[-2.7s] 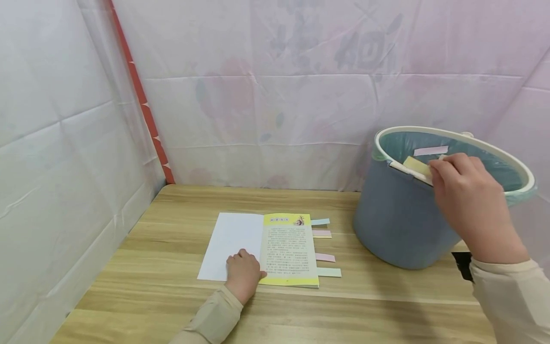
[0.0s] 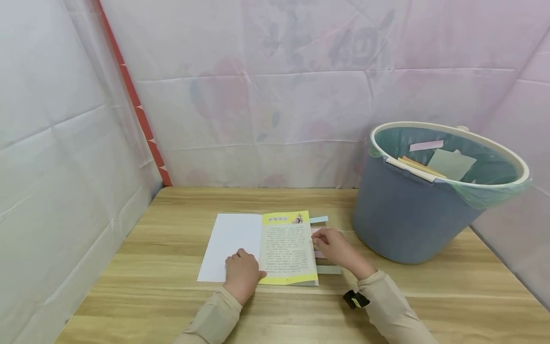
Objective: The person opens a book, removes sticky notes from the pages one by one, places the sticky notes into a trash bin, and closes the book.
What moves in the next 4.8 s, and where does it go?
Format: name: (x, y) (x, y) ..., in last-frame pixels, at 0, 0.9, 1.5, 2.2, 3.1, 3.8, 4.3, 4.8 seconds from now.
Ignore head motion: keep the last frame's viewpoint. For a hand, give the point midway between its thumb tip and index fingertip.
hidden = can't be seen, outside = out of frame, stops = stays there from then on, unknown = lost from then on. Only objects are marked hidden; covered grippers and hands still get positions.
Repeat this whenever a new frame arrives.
yellow square sticky note: hidden hidden (292, 250) (292, 250) (292, 250) (288, 248) (288, 241) (288, 239)
left hand: (262, 275) (293, 275) (304, 286) (282, 279) stops
right hand: (323, 244) (315, 247) (307, 237) (316, 287) (321, 287) (304, 264) (306, 256) (310, 253)

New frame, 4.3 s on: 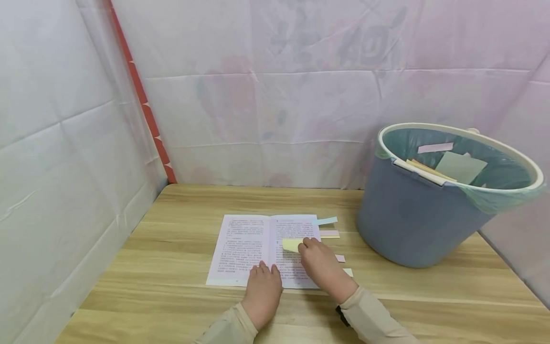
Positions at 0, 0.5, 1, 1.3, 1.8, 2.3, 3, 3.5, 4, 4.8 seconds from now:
yellow square sticky note: (295, 246) (295, 243) (296, 242) (299, 240) (302, 237) (304, 234) (307, 232) (313, 227) (332, 201) (415, 153)
right hand: (313, 259) (317, 257) (319, 253) (321, 251) (326, 246) (329, 242) (333, 240) (338, 235) (362, 213) (462, 177)

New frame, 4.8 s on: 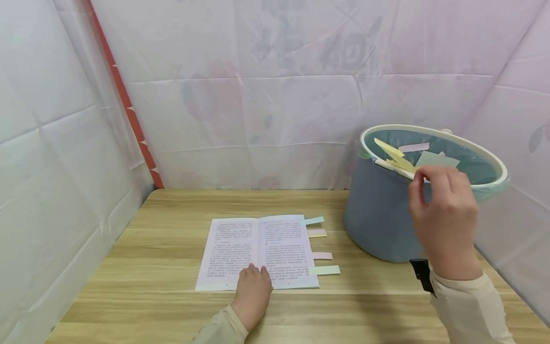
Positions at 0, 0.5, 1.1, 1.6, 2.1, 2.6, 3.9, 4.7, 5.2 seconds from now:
yellow square sticky note: (394, 153) (405, 150) (414, 150) (406, 165) hidden hidden hidden hidden hidden
narrow green sticky tab: (325, 270) (325, 270) (325, 270) (325, 270) (325, 270) (325, 270) (315, 270) (314, 268) (320, 249)
right hand: (436, 174) (442, 170) (451, 167) (454, 163) (419, 167) (352, 222) (329, 271) (329, 272) (337, 256)

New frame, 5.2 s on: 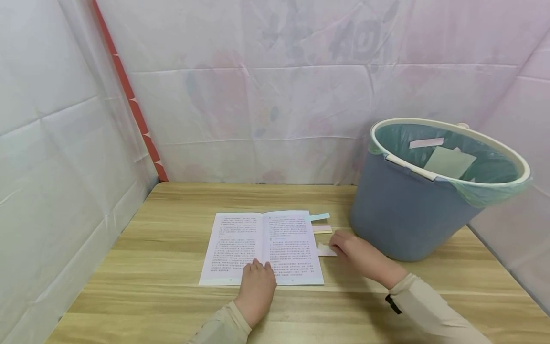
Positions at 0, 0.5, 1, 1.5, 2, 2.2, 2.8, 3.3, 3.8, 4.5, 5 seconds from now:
narrow green sticky tab: (326, 247) (349, 208) (453, 155) (453, 157) hidden hidden hidden hidden hidden hidden hidden
right hand: (343, 254) (375, 213) (488, 156) (486, 156) (473, 158) (440, 166) (336, 220) (328, 221) (329, 222) (329, 218) (331, 210)

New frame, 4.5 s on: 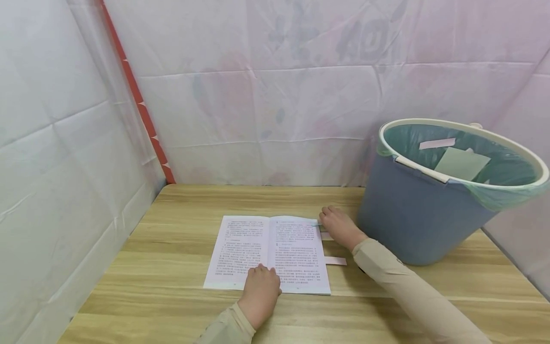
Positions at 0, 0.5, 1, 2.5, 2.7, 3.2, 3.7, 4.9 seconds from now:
narrow blue sticky tab: (315, 224) (318, 219) (323, 203) (451, 153) hidden hidden hidden hidden
right hand: (337, 222) (340, 214) (347, 207) (472, 157) (450, 164) (343, 217) (333, 251) (330, 244)

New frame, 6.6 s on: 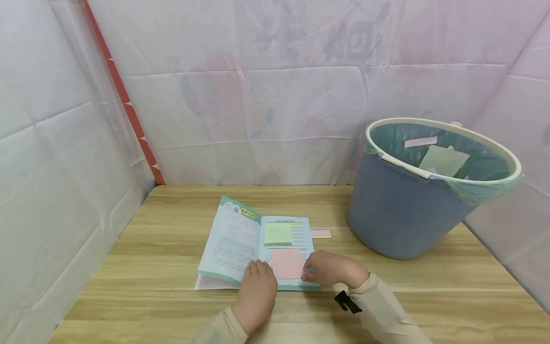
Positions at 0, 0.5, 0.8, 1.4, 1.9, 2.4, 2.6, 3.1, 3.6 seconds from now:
green square sticky note: (278, 233) (278, 233) (278, 233) (272, 233) (271, 231) (271, 228) (271, 227) (273, 226) (276, 222)

